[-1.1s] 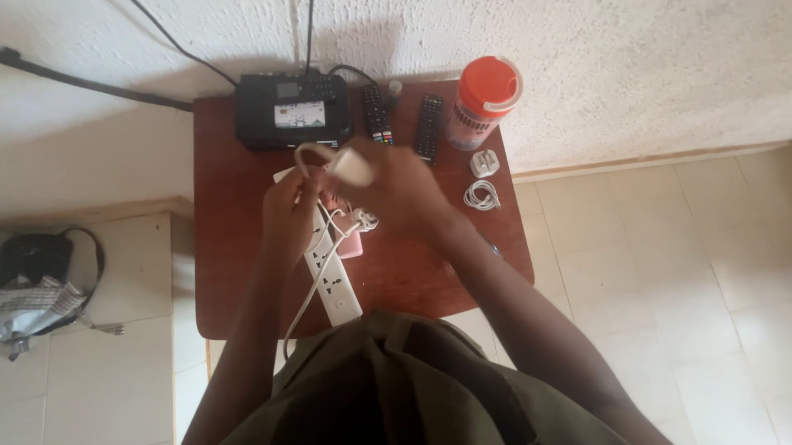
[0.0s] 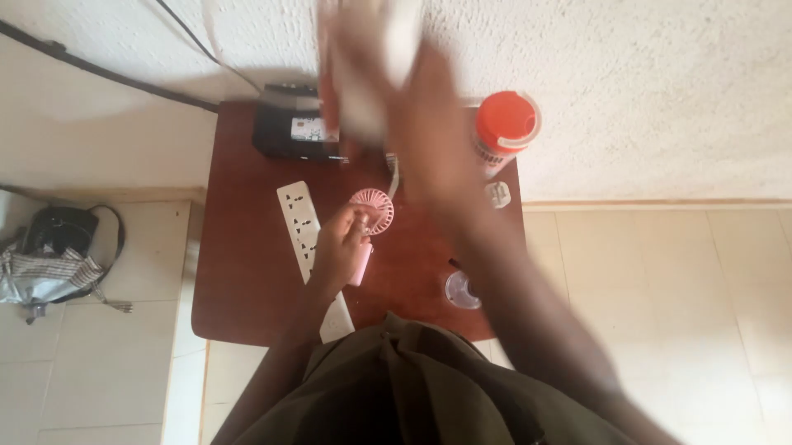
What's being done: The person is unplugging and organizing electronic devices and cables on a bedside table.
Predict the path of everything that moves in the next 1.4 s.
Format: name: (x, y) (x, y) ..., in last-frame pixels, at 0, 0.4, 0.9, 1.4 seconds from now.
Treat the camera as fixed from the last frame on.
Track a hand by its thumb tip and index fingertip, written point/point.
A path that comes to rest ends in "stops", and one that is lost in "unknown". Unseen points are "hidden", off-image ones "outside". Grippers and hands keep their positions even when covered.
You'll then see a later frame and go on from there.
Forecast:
white charger with cable: (377, 62) (357, 191) (349, 212) (353, 225)
pink handheld fan: (365, 232) (357, 249) stops
left hand: (364, 212)/(373, 210) (313, 173)/(326, 166) (326, 187)/(319, 175) (334, 206)/(338, 208)
right hand: (344, 80)/(338, 74) (338, 201)/(346, 169) (341, 241)/(355, 195) (350, 243)/(356, 220)

